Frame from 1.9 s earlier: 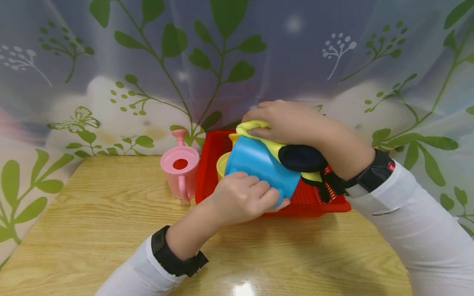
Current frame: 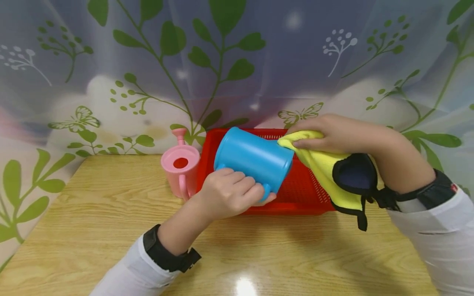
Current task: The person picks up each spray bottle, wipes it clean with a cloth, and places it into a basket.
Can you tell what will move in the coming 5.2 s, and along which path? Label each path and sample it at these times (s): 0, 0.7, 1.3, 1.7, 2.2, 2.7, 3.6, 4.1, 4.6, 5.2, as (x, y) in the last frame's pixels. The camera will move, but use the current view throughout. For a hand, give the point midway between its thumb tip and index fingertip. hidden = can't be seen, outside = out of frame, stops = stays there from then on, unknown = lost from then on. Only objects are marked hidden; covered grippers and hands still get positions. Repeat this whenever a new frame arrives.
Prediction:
blue watering can: (254, 160) (259, 163) (263, 165) (260, 163) (254, 159) (253, 161) (265, 166) (271, 169) (262, 163) (249, 152)
yellow and black cloth: (335, 170) (307, 156) (285, 141) (299, 147) (329, 162) (343, 169) (312, 156) (301, 148) (320, 160) (343, 174)
left hand: (262, 191) (267, 196) (271, 197) (268, 195) (261, 190) (261, 190) (274, 200) (279, 204) (270, 195) (257, 186)
right hand: (288, 144) (260, 135) (244, 128) (255, 132) (279, 141) (291, 145) (263, 136) (257, 134) (273, 143) (295, 156)

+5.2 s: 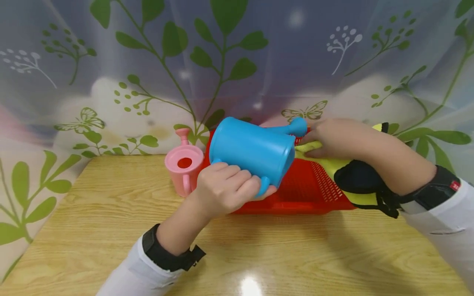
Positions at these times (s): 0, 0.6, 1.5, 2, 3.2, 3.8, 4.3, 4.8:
blue watering can: (253, 151) (262, 162) (259, 162) (274, 151) (291, 162) (282, 167) (282, 167) (279, 170)
yellow and black cloth: (348, 173) (324, 163) (345, 167) (356, 171) (361, 187) (357, 189) stops
left hand: (261, 185) (268, 193) (267, 192) (271, 176) (286, 172) (288, 174) (290, 189) (284, 196)
right hand: (299, 155) (279, 138) (308, 136) (346, 131) (351, 152) (347, 152) (346, 153) (341, 153)

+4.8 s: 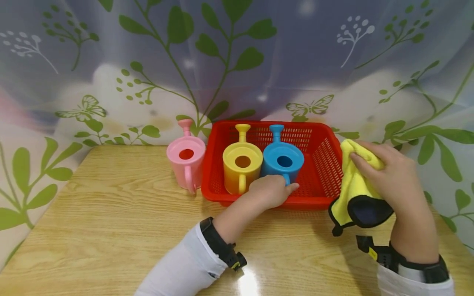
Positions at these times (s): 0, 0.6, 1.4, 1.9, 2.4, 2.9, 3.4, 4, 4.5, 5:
blue watering can: (282, 164) (283, 166) (288, 173) stops
pink watering can: (187, 161) (187, 161) (187, 161) (187, 161) (183, 163) (181, 166) (172, 147) (210, 143) (255, 150) (270, 152)
yellow and black cloth: (359, 187) (360, 188) (361, 188) (363, 189) (358, 184) (351, 184) (350, 184) (349, 184) (346, 183) (341, 183)
left hand: (286, 191) (277, 184) (187, 168) (200, 181) (187, 165) (174, 153) (161, 140) (179, 137) (224, 140) (235, 141)
right hand: (347, 150) (348, 150) (349, 152) (351, 152) (350, 148) (343, 148) (342, 149) (341, 148) (339, 149) (334, 149)

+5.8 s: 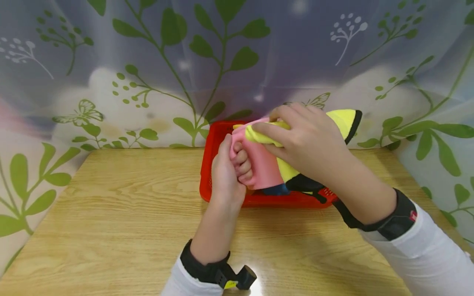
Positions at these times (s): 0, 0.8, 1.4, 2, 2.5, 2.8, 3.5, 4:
pink watering can: (261, 158) (257, 149) (258, 149) (261, 158) (260, 157) (259, 151) (254, 148) (261, 152)
yellow and black cloth: (300, 156) (307, 173) (310, 174) (294, 155) (296, 164) (299, 172) (308, 182) (303, 166)
left hand: (235, 142) (232, 141) (231, 142) (235, 145) (234, 144) (231, 143) (225, 142) (230, 143)
right hand: (257, 135) (261, 161) (267, 176) (255, 129) (257, 139) (257, 155) (269, 183) (265, 150)

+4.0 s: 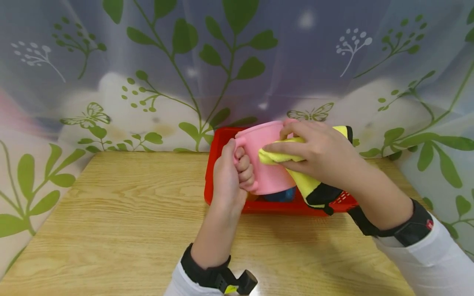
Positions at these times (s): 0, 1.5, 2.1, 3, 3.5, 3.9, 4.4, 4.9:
yellow and black cloth: (310, 173) (306, 177) (313, 188) (307, 170) (301, 150) (301, 149) (304, 167) (309, 176)
right hand: (272, 156) (270, 155) (280, 183) (278, 147) (273, 120) (275, 120) (278, 143) (285, 163)

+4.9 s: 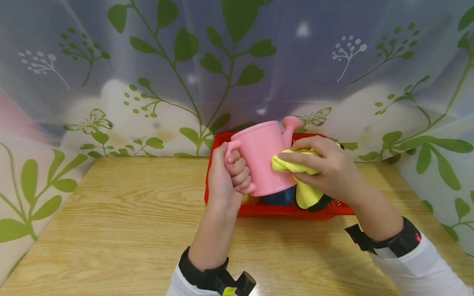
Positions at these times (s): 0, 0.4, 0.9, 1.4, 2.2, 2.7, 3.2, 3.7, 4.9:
yellow and black cloth: (307, 178) (311, 185) (313, 189) (308, 179) (304, 152) (305, 159) (307, 176) (311, 190) (309, 166)
right hand: (283, 166) (286, 179) (292, 179) (286, 157) (285, 122) (284, 128) (286, 148) (294, 166) (292, 134)

